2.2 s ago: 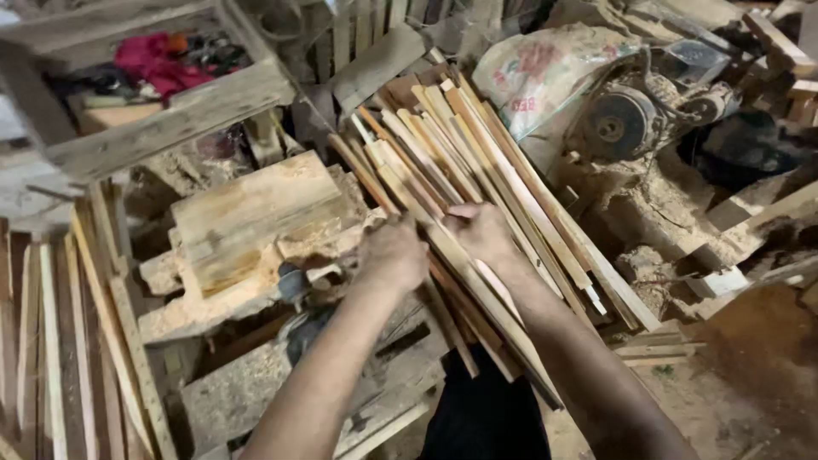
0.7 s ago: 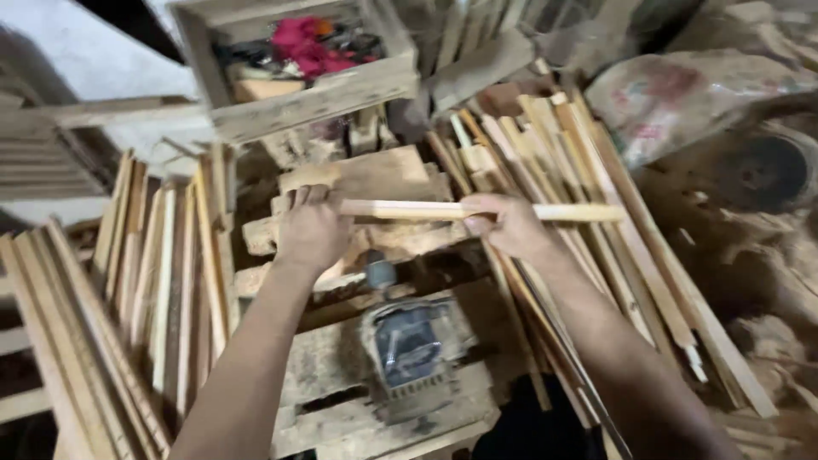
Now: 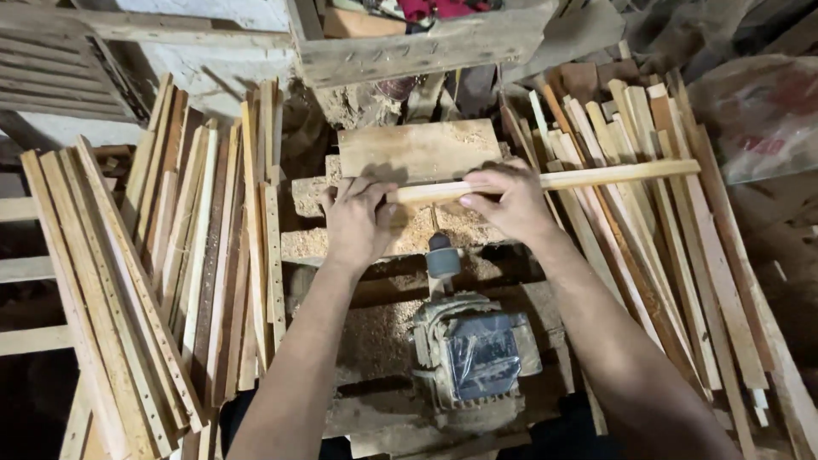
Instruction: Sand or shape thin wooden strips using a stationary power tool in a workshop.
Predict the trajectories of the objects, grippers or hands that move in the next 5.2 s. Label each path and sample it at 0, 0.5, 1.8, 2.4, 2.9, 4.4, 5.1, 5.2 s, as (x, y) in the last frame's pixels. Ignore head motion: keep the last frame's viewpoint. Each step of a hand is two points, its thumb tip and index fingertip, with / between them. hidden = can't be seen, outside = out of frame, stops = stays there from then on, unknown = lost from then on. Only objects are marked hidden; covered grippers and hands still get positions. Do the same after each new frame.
pale wooden strip: (514, 183) (530, 183) (549, 182) (596, 177) (636, 190) (586, 189) (509, 181) (512, 180)
left hand: (395, 211)/(395, 193) (407, 209)/(406, 195) (519, 198)/(521, 177) (585, 208)/(577, 192) (628, 217)/(614, 202) (571, 217)/(566, 199) (393, 196)/(390, 184) (405, 200)/(406, 189)
right hand: (459, 203)/(464, 183) (458, 200)/(464, 184) (535, 198)/(541, 192) (727, 232)/(739, 231) (705, 230)/(717, 239) (623, 216)/(629, 198) (486, 198)/(490, 171) (465, 199)/(470, 173)

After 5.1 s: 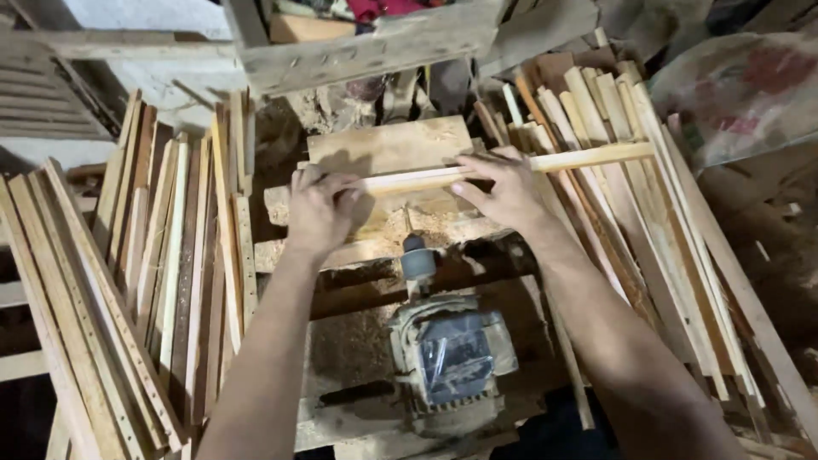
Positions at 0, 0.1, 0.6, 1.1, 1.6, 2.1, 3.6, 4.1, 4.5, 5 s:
pale wooden strip: (478, 172) (481, 171) (490, 173) (502, 174) (507, 175) (511, 178) (504, 179) (503, 180) (497, 180) (494, 178)
left hand: (363, 194)/(359, 182) (374, 198)/(375, 186) (379, 208)/(377, 193) (392, 211)/(387, 192) (393, 212)/(389, 195) (391, 211)/(388, 198) (385, 212)/(384, 196) (384, 216)/(383, 200) (378, 213)/(372, 196) (386, 214)/(381, 196)
right hand: (456, 190)/(458, 163) (436, 193)/(438, 167) (437, 195)/(441, 175) (436, 201)/(442, 181) (433, 201)/(440, 184) (433, 201)/(440, 185) (425, 203)/(434, 185) stops

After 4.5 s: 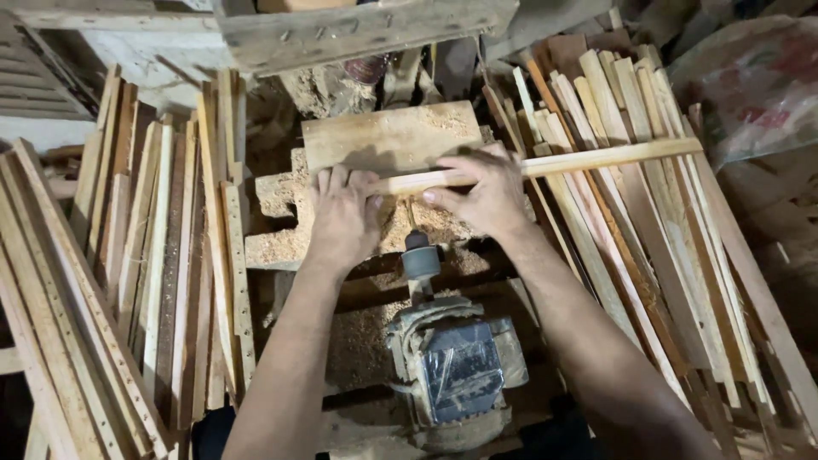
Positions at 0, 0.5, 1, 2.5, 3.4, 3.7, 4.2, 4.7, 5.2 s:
pale wooden strip: (509, 170) (506, 168) (503, 171) (498, 177) (488, 170) (488, 173) (475, 173) (473, 174) (458, 172)
right hand: (425, 196)/(438, 167) (428, 196)/(438, 173) (428, 196)/(440, 178) (431, 202)/(444, 182) (431, 195)/(443, 174) (431, 197)/(444, 178) (431, 194)/(443, 172) (429, 193)/(442, 174) (430, 190)/(443, 167)

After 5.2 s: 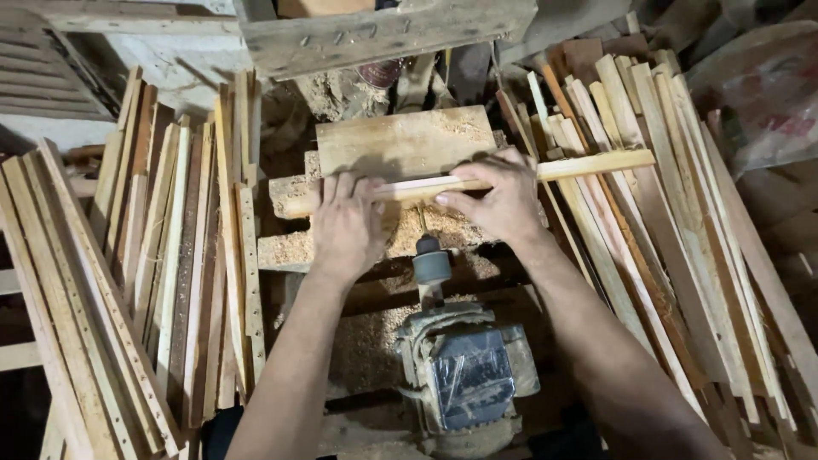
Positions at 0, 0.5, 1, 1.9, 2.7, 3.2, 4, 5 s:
pale wooden strip: (469, 181) (469, 185) (469, 188) (452, 188) (437, 186) (434, 191) (429, 196) (412, 196)
left hand: (380, 206)/(378, 192) (397, 210)/(387, 193) (396, 210)/(387, 195) (393, 211)/(382, 192) (378, 206)/(368, 193) (395, 209)/(384, 192) (394, 217)/(386, 200) (397, 208)/(390, 194)

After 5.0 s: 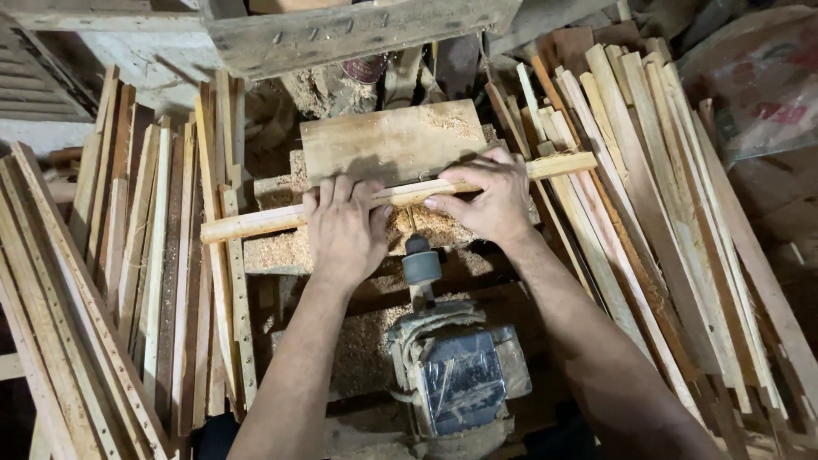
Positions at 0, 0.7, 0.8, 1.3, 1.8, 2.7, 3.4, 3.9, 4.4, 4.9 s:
pale wooden strip: (400, 195) (384, 195) (382, 195) (381, 198) (368, 195) (360, 202) (342, 202) (342, 204) (339, 211) (320, 208)

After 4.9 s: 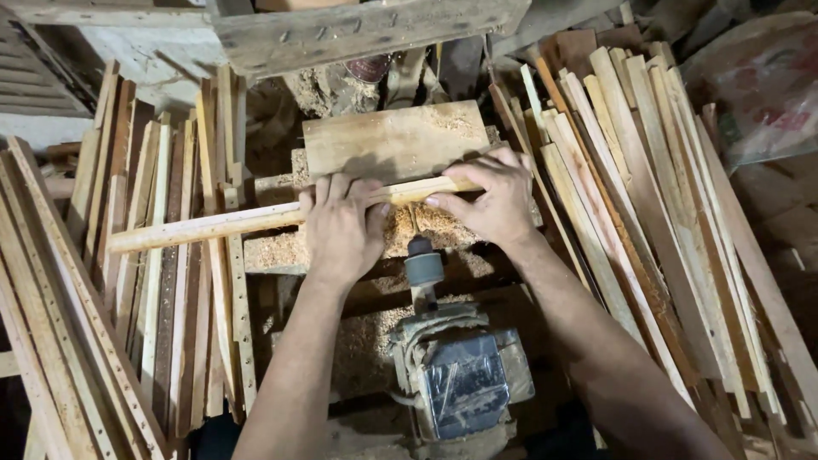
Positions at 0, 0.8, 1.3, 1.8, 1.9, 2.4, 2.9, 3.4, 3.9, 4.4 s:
pale wooden strip: (322, 207) (316, 209) (301, 210) (301, 218) (297, 218) (283, 213) (283, 212) (280, 219) (266, 212) (261, 222)

